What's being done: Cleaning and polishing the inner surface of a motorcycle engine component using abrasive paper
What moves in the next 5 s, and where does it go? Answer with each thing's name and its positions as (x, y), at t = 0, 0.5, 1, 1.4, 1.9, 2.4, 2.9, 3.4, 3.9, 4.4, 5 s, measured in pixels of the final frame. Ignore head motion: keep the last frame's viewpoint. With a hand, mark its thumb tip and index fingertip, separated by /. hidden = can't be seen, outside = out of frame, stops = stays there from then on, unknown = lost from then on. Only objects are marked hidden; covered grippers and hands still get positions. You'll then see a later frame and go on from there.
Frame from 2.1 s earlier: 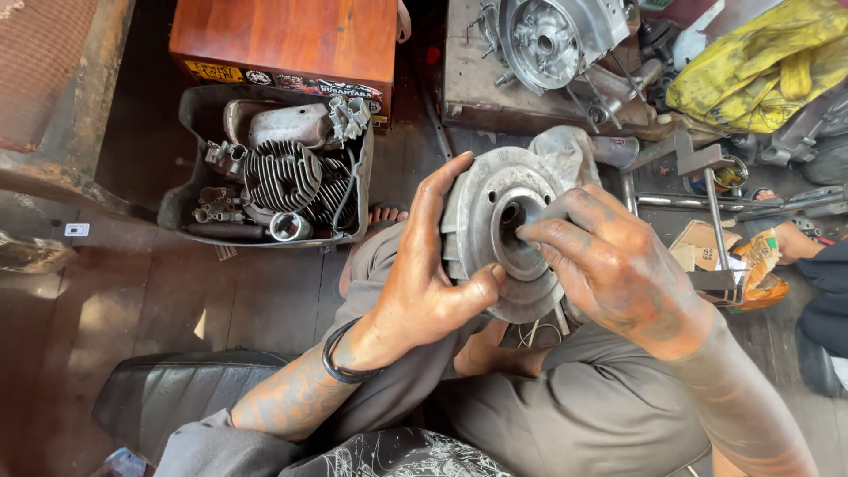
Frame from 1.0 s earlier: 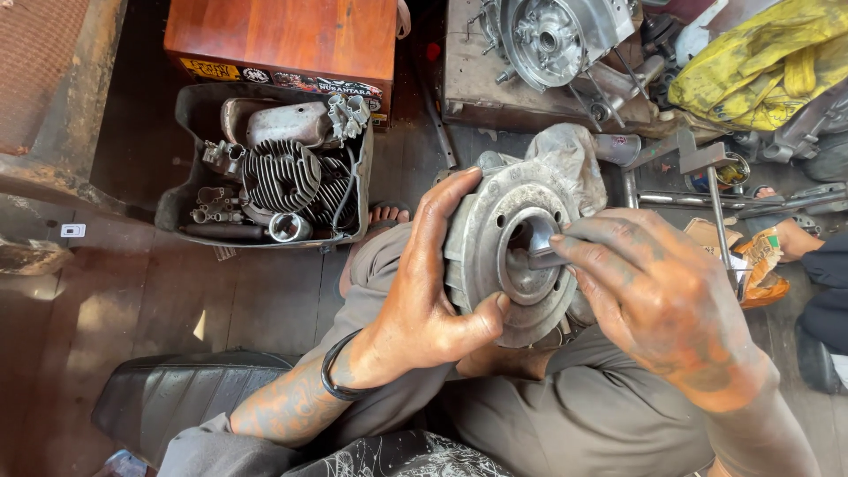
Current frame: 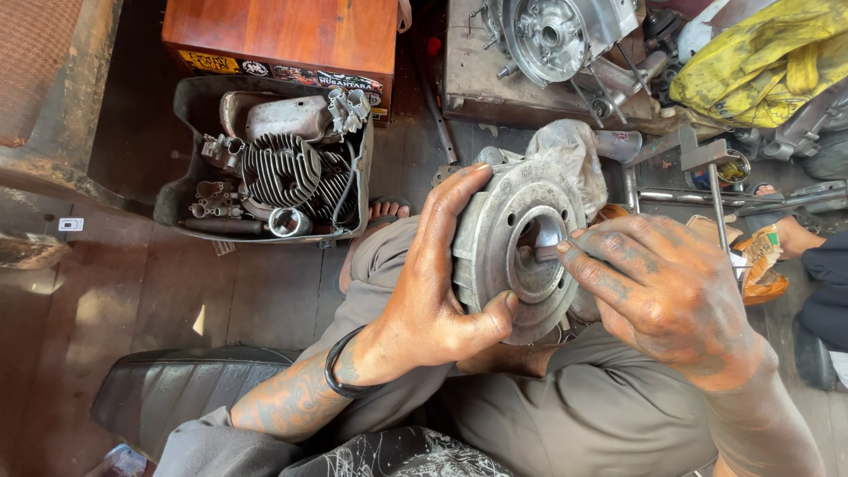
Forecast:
rolled piece of abrasive paper: (549, 252) (547, 252) (554, 245) (538, 238) (546, 219) (537, 246) (535, 246) (534, 246) (532, 245) (534, 247) (544, 230)
right hand: (594, 276)/(564, 252) (582, 268)/(562, 244) (583, 256)/(567, 243) (560, 245)/(547, 230) (575, 219)/(562, 209) (560, 261)/(544, 240) (555, 258)/(542, 235) (558, 263)/(543, 241) (553, 262)/(538, 244) (560, 264)/(543, 242) (571, 235)/(555, 219)

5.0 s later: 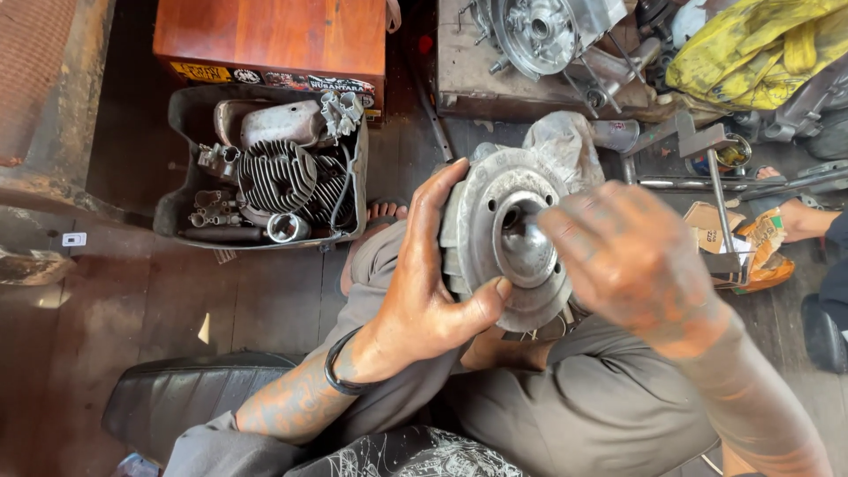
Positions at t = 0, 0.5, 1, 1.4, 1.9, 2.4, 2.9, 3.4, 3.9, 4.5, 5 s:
right hand: (560, 225)/(543, 209) (549, 238)/(537, 223) (556, 251)/(536, 232) (567, 229)/(550, 216) (566, 232)/(548, 213) (568, 238)/(550, 216) (556, 228)/(541, 210) (553, 230)/(546, 217) (555, 233)/(547, 219) (556, 241)/(543, 223) (564, 238)/(552, 221)

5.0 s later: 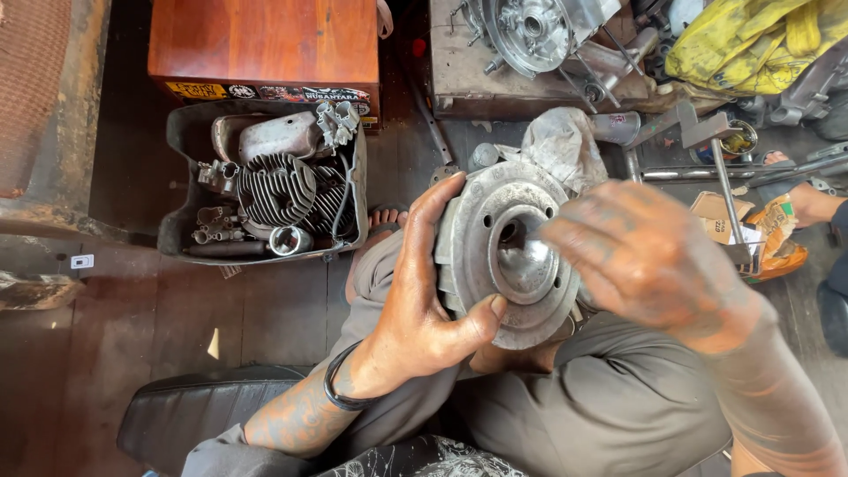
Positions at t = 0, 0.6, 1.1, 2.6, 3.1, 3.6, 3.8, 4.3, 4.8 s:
round finned aluminum cylinder head: (511, 253) (512, 250) (513, 252) (510, 254) (509, 254) (506, 252) (507, 254) (508, 253) (499, 274)
rolled piece of abrasive paper: (534, 235) (522, 247) (521, 240) (537, 228) (566, 213) (518, 239) (518, 243) (676, 138) (574, 180)
left hand: (498, 307)/(459, 182) (496, 304)/(458, 179) (495, 307)/(459, 183) (499, 310)/(460, 186) (499, 310)/(456, 184) (496, 308)/(455, 183) (498, 312)/(457, 185) (484, 306)/(446, 182) (455, 340)/(462, 200)
right hand: (562, 244)/(548, 227) (546, 265)/(526, 243) (559, 253)/(533, 228) (570, 235)/(555, 211) (604, 207)/(583, 199) (549, 248)/(531, 226) (550, 250)/(532, 231) (684, 145)/(686, 125) (587, 186)/(569, 162)

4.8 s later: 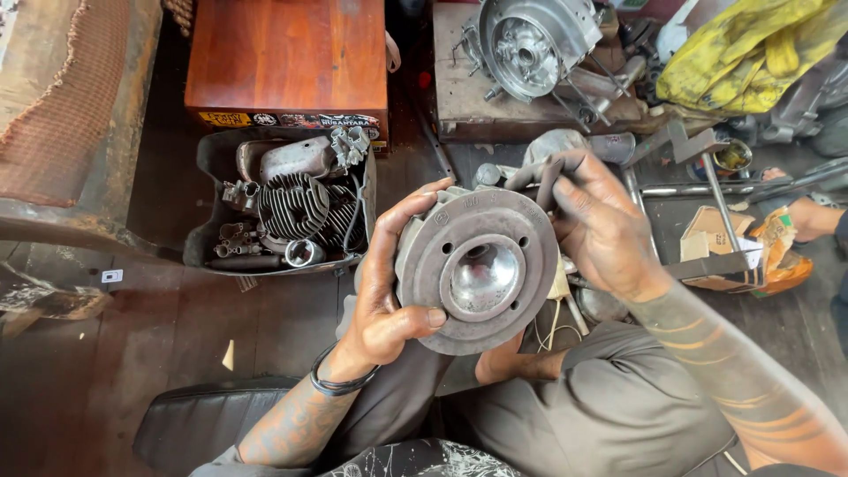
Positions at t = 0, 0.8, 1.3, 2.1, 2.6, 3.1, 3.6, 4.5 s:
round finned aluminum cylinder head: (478, 269) (438, 243) (423, 250) (413, 241) (453, 220) (475, 226) (492, 229) (463, 221)
rolled piece of abrasive paper: (549, 183) (530, 204) (514, 225) (544, 188) (547, 184) (570, 172) (588, 168) (593, 166)
left hand: (434, 327)/(437, 199) (372, 278)/(388, 174) (393, 193)/(376, 176) (357, 200)/(357, 207) (405, 252)/(403, 211) (434, 267)/(416, 169) (459, 273)/(467, 174) (424, 261)/(438, 168)
right hand: (560, 187)/(543, 167) (539, 224)/(520, 195) (522, 236)/(508, 220) (556, 193)/(544, 163) (563, 189)/(553, 170) (592, 179)/(570, 153) (608, 174)/(582, 159) (602, 180)/(599, 154)

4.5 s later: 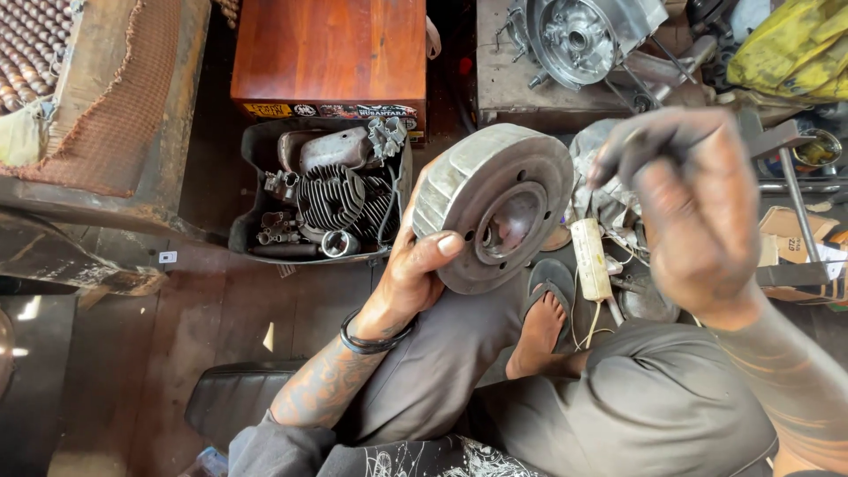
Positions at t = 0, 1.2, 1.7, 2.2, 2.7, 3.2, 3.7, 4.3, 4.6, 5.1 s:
rolled piece of abrasive paper: (633, 152) (507, 251) (511, 231) (507, 244) (504, 233) (514, 232) (508, 244) (515, 248) (515, 247) (499, 243)
left hand: (451, 246)/(470, 155) (470, 263)/(457, 155) (479, 251)/(458, 142) (474, 250)/(460, 144) (475, 245)/(462, 144) (480, 246)/(459, 144) (471, 255)/(461, 147) (475, 260)/(465, 148) (464, 255)/(457, 155) (470, 254)/(458, 153)
right hand: (643, 167)/(641, 140) (533, 260)/(520, 249) (522, 223)/(526, 229) (520, 238)/(522, 236) (515, 225)/(517, 230) (525, 224)/(524, 229) (522, 240)/(528, 245) (523, 262)/(522, 242) (526, 268)/(522, 243) (519, 247)/(515, 242)

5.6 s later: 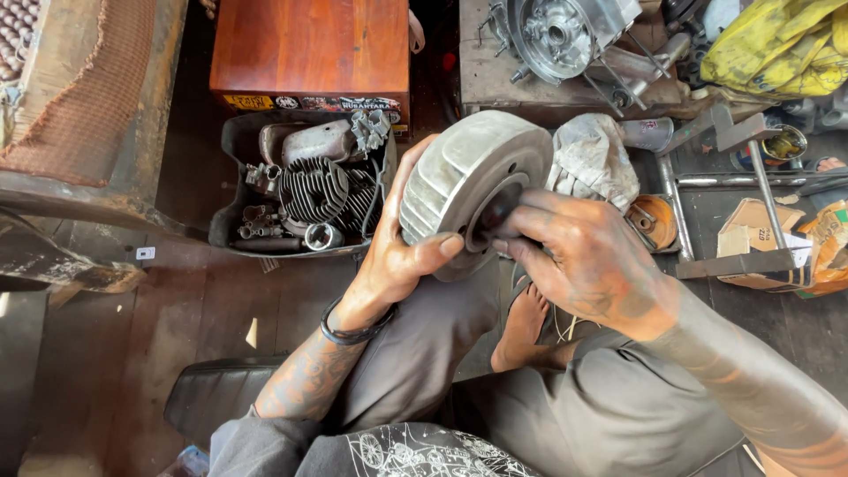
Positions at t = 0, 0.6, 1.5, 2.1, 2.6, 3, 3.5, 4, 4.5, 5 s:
rolled piece of abrasive paper: (488, 237) (482, 225) (490, 235) (495, 231) (506, 214) (507, 214) (515, 212) (505, 228) (499, 236) (498, 237)
left hand: (453, 248)/(446, 142) (441, 231)/(442, 138) (445, 239)/(445, 141) (447, 231)/(448, 140) (450, 231)/(445, 138) (454, 239)/(439, 139) (448, 237)/(433, 139) (441, 231)/(434, 141) (446, 242)/(436, 142) (446, 240)/(433, 143)
right hand: (512, 247)/(502, 239) (499, 232)/(492, 219) (511, 248)/(501, 239) (507, 235)/(500, 226) (516, 229)/(513, 218) (509, 227)/(511, 214) (529, 227)/(526, 213) (510, 239)/(518, 227) (515, 248)/(522, 243) (515, 251)/(521, 247)

